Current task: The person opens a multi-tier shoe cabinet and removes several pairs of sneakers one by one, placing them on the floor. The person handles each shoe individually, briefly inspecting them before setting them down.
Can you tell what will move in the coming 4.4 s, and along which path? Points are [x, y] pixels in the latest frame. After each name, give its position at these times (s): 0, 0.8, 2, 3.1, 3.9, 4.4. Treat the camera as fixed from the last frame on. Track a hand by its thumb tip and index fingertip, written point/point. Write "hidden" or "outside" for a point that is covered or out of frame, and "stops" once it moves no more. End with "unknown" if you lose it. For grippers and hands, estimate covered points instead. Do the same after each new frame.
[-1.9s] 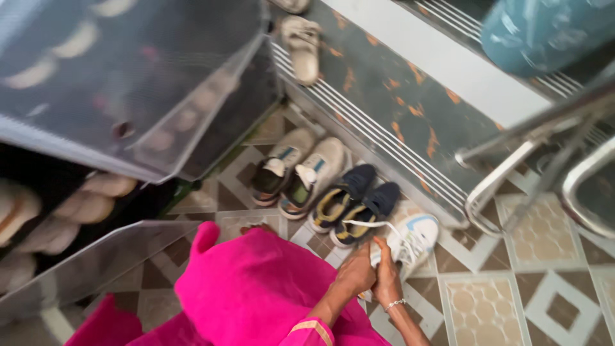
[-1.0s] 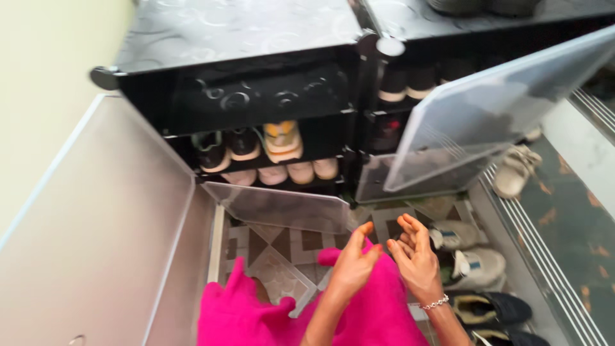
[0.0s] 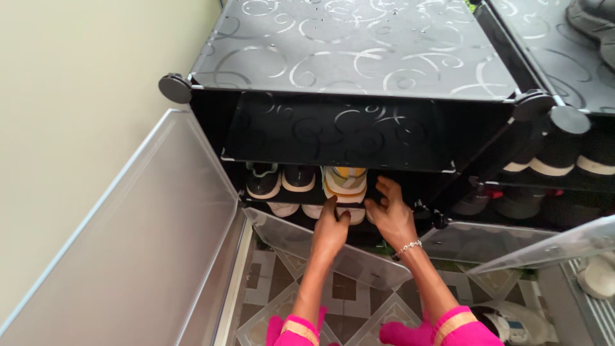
white sneaker with blue and yellow trim: [345, 182] [355, 184] [361, 209] [473, 297] outside outside
left hand: [346, 210]/[333, 194] [347, 172]/[337, 172] [374, 233]/[337, 216] outside/[440, 334] outside outside
right hand: [367, 202]/[384, 179] [346, 189]/[353, 178] [374, 271]/[386, 249] outside outside outside

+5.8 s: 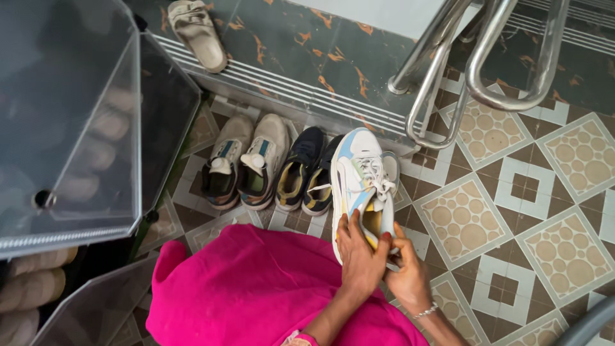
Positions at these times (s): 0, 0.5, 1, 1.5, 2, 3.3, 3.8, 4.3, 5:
white sneaker with blue and yellow trim: [362, 192] [387, 190] [408, 213] [401, 217] [402, 224] hidden hidden hidden hidden
left hand: [385, 237]/[352, 209] [402, 235]/[371, 205] [417, 253]/[397, 229] [403, 263]/[387, 240] [412, 269]/[396, 256] [292, 243]/[276, 224] [148, 340]/[141, 307] outside outside
right hand: [382, 260]/[390, 244] [394, 261]/[407, 244] [403, 269]/[416, 260] [398, 267]/[405, 256] [389, 266]/[400, 253] [304, 227]/[298, 195] [212, 284]/[192, 248] outside outside

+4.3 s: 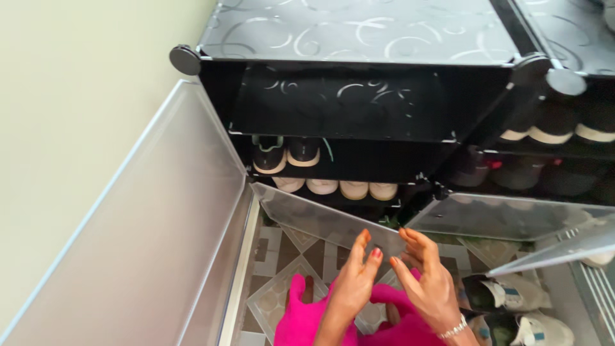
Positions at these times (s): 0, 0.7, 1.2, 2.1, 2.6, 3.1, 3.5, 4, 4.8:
black sneaker with turquoise laces: [304, 152] [304, 152] [311, 154] [311, 161] [312, 162] [313, 162] [321, 161] [333, 157] [359, 169]
left hand: [376, 252]/[365, 232] [320, 166]/[308, 158] [312, 158]/[297, 140] [309, 173]/[294, 147] [311, 174]/[293, 148] [309, 169]/[297, 151] [313, 167]/[301, 155] [318, 154]/[314, 156] [361, 176]/[340, 170]
right hand: [394, 262]/[411, 230] [334, 168]/[343, 146] [316, 159]/[321, 143] [302, 159]/[314, 146] [304, 161]/[315, 153] [308, 162]/[320, 153] [317, 169]/[332, 164] [324, 173]/[341, 158] [363, 201]/[371, 183]

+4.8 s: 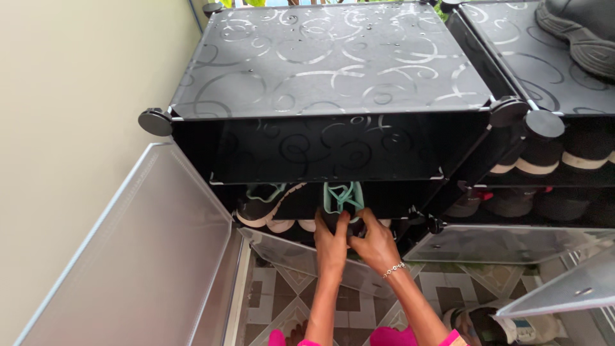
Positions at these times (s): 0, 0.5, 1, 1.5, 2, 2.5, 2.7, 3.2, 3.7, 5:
black sneaker with turquoise laces: [343, 204] [351, 211] [351, 218] [353, 232] [356, 245] [363, 262] [372, 266] [429, 284] [480, 315] outside
left hand: [345, 212]/[325, 204] [355, 228]/[335, 220] [357, 243]/[330, 232] [360, 264]/[334, 251] [364, 286]/[339, 272] [370, 312]/[341, 289] [381, 325]/[349, 295] outside/[397, 318] outside outside
right hand: [350, 237]/[357, 216] [360, 253]/[366, 234] [362, 268]/[368, 251] [365, 287]/[372, 267] [371, 310]/[378, 290] [381, 336]/[384, 314] outside/[394, 322] outside outside outside

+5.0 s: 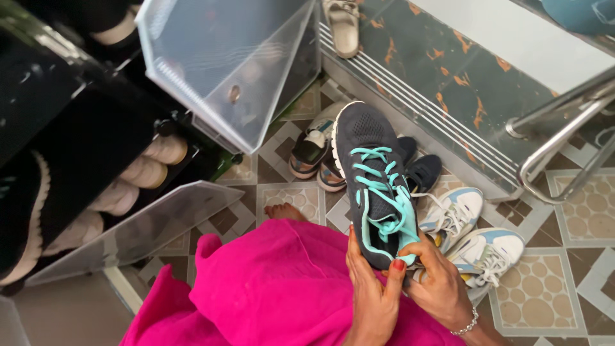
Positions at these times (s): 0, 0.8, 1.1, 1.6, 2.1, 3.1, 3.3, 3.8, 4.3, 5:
black sneaker with turquoise laces: [377, 185] [438, 188] [453, 189] [472, 168] [471, 141] [461, 141] [462, 139] [467, 135] [476, 143] [476, 143]
left hand: [400, 262]/[352, 231] [440, 243]/[400, 216] [449, 239]/[412, 213] [456, 217]/[425, 194] [452, 192]/[428, 168] [441, 186]/[422, 173] [444, 185]/[424, 171] [441, 182]/[421, 169] [399, 191]/[387, 174] [266, 233]/[248, 210]
right hand: [392, 272]/[406, 250] [425, 263]/[440, 250] [436, 257]/[448, 248] [448, 228]/[458, 218] [445, 191]/[459, 181] [431, 185]/[447, 172] [432, 181]/[449, 170] [432, 190]/[458, 171] [398, 192]/[417, 167] [296, 211]/[290, 176]

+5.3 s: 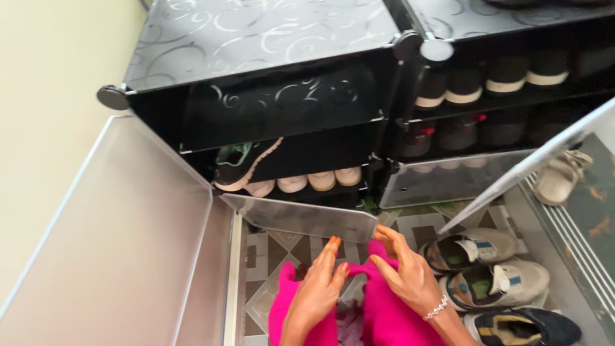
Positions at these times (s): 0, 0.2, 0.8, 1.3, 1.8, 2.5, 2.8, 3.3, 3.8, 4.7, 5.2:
black sneaker with turquoise laces: [242, 163] [242, 163] [242, 163] [236, 175] [242, 179] [264, 172] [282, 179] [313, 215] [356, 283] [509, 314] [594, 328]
left hand: [345, 266]/[335, 241] [318, 256]/[307, 233] [238, 202]/[221, 192] [228, 177]/[213, 171] [226, 172]/[215, 172] [245, 183]/[229, 181] [263, 199]/[245, 194] [291, 273]/[269, 252] outside/[301, 322] outside/[420, 321] outside/[512, 309]
right hand: [375, 260]/[383, 226] [343, 247]/[349, 213] [254, 207]/[260, 181] [241, 193]/[251, 165] [237, 199]/[237, 169] [254, 199]/[260, 190] [276, 216]/[282, 209] [320, 291]/[326, 280] outside outside outside

